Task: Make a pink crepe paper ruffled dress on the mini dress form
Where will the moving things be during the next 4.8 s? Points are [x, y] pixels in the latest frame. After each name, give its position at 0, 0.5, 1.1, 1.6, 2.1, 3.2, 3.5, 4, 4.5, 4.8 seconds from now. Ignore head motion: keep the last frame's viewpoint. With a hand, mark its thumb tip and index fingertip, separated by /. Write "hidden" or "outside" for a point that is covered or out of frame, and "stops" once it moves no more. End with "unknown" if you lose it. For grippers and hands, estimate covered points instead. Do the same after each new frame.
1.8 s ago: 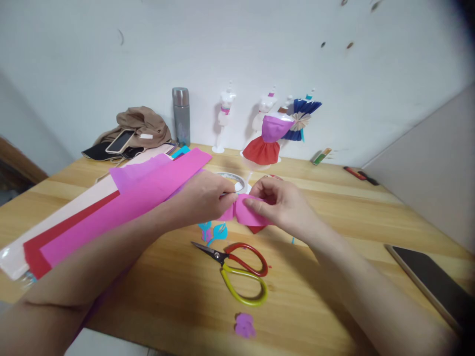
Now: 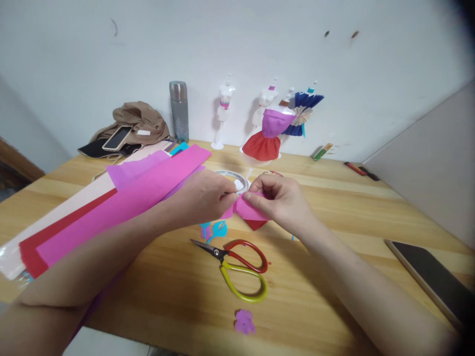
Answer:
pink crepe paper ruffle: [242, 208] [240, 212] [247, 190] [244, 181] [244, 181] [228, 209] [229, 204] stops
left hand: [229, 193]/[217, 201] [232, 195]/[219, 206] [247, 178]/[227, 177] [259, 193]/[252, 209] [252, 204]/[237, 222] [231, 194]/[213, 195] [230, 190]/[211, 190] [233, 190]/[216, 197] [234, 189]/[216, 197] [235, 190]/[219, 201]
right hand: [240, 194]/[253, 200] [241, 199]/[240, 196] [252, 180]/[256, 185] [257, 175]/[259, 178] [257, 174]/[259, 179] [239, 194]/[240, 190] [245, 191]/[251, 192] [242, 196]/[249, 207] [244, 192]/[250, 198] [243, 193]/[256, 198]

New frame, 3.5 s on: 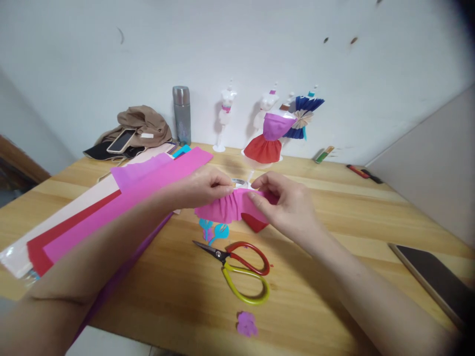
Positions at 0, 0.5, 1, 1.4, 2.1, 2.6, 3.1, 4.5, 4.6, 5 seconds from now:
white tape roll: [237, 184] [234, 183] [234, 181] stops
left hand: [232, 192]/[213, 191] [235, 192]/[218, 199] [237, 191]/[218, 199] [237, 192]/[222, 203] [238, 190]/[221, 200] [238, 187]/[224, 199] [235, 188]/[222, 199] [239, 188]/[221, 199] [239, 188]/[223, 199] [240, 190]/[226, 200]
right hand: [247, 193]/[253, 194] [244, 198]/[251, 208] [246, 194]/[252, 200] [246, 195]/[258, 200] [246, 191]/[250, 183] [245, 195]/[251, 201] [244, 192]/[250, 200] [243, 191]/[252, 197] stops

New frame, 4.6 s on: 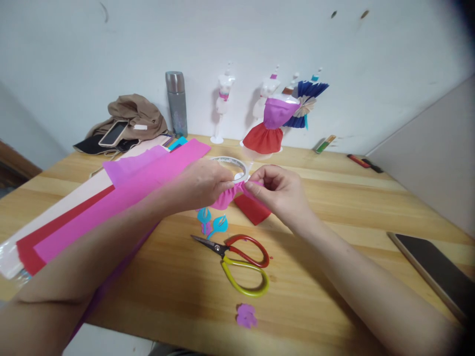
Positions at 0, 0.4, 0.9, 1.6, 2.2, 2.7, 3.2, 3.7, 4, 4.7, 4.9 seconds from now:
pink crepe paper ruffle: [232, 192] [232, 193] [233, 194] [227, 215] [247, 166] [247, 168] [245, 170] [231, 200] [231, 209] [240, 194] [239, 195]
white tape roll: [229, 169] [230, 171] [238, 174] hidden hidden hidden hidden [234, 172] [233, 177] [230, 168] [230, 168]
left hand: [237, 181]/[220, 193] [238, 183]/[224, 193] [241, 180]/[236, 176] [228, 180]/[246, 152] [264, 201]/[255, 200] [265, 203]/[252, 209] [266, 215]/[249, 226] [235, 174]/[221, 189] [231, 191]/[217, 195] [231, 181]/[214, 187] [229, 181]/[214, 190]
right hand: [242, 183]/[251, 189] [242, 185]/[253, 189] [244, 185]/[242, 187] [240, 196]/[241, 197] [258, 167]/[263, 171] [260, 167]/[263, 170] [259, 167]/[261, 169] [244, 187]/[243, 190] [242, 194]/[238, 197] [247, 185]/[254, 188] [249, 186]/[256, 194]

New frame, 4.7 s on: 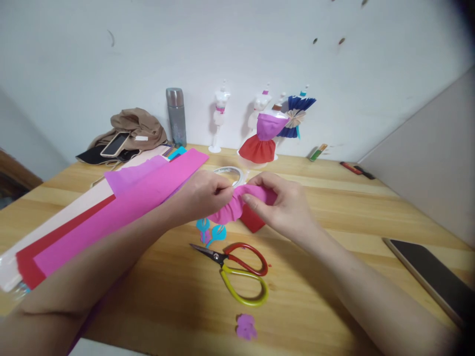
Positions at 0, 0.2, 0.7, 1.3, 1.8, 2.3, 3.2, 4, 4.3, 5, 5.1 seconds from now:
pink crepe paper ruffle: [237, 203] [236, 203] [236, 207] [238, 204] [236, 206] [234, 207] [233, 206] [230, 210] [223, 221] [245, 170] [241, 174]
white tape roll: [227, 178] [227, 178] [227, 177] [229, 179] [229, 179] [231, 181] [230, 181] [231, 185] [228, 199] hidden hidden
left hand: [228, 190]/[212, 196] [226, 190]/[212, 198] [225, 192]/[213, 199] [226, 196]/[214, 202] [230, 194]/[215, 202] [228, 193]/[213, 198] [229, 192]/[213, 199] [230, 200]/[213, 205] unknown
right hand: [243, 193]/[250, 197] [245, 195]/[252, 202] [241, 196]/[243, 206] [242, 192]/[255, 203] [240, 192]/[254, 202] [244, 195]/[251, 202] [243, 192]/[252, 200] [239, 199]/[242, 190] [232, 212]/[234, 210] [257, 174]/[259, 176] [254, 176]/[255, 178]

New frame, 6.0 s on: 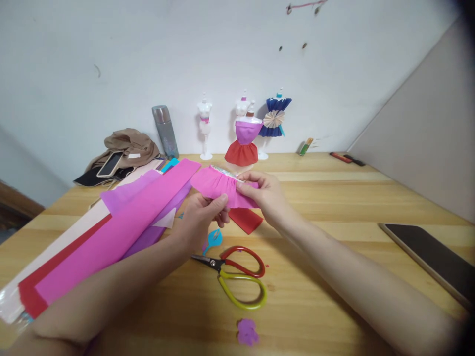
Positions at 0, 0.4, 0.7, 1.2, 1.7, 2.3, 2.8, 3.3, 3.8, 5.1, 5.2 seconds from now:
pink crepe paper ruffle: [223, 187] [222, 188] [225, 205] [222, 216] [228, 214] [223, 219] [226, 213] [224, 211] [224, 211] [223, 206] [223, 205]
white tape roll: [225, 173] [224, 175] [223, 181] [219, 189] [217, 185] [222, 196] [225, 190] [220, 188] [220, 188] [218, 185] [217, 185]
left hand: [229, 196]/[227, 212] [246, 214]/[235, 245] [212, 188]/[221, 183] [217, 205]/[213, 213] [218, 204]/[214, 212] [219, 208]/[208, 214] [221, 199]/[212, 210] [220, 197]/[213, 209] [219, 196]/[211, 209] [220, 193]/[208, 206] [219, 193]/[207, 205]
right hand: [233, 184]/[238, 185] [233, 186]/[236, 187] [228, 194]/[230, 196] [226, 204]/[227, 209] [229, 205]/[226, 209] [230, 203]/[224, 198] [231, 196]/[239, 201] [229, 199]/[234, 205] [229, 199]/[235, 202] [226, 198]/[237, 205] [229, 196]/[239, 202]

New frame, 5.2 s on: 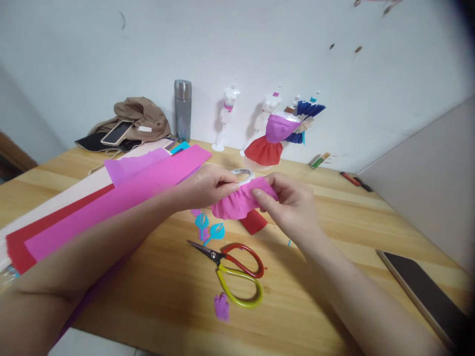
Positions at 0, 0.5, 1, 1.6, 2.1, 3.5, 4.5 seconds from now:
pink crepe paper ruffle: [241, 199] [239, 203] [238, 204] [242, 205] [241, 213] [249, 199] [253, 201]
white tape roll: [237, 177] [240, 178] [244, 176] [249, 173] [244, 178] [239, 171] [238, 170]
right hand: [250, 191]/[260, 199] [252, 193]/[247, 196] [250, 194]/[246, 198] [261, 191]/[252, 184] [259, 204]/[252, 205] [259, 188]/[259, 191] [257, 192]/[256, 197]

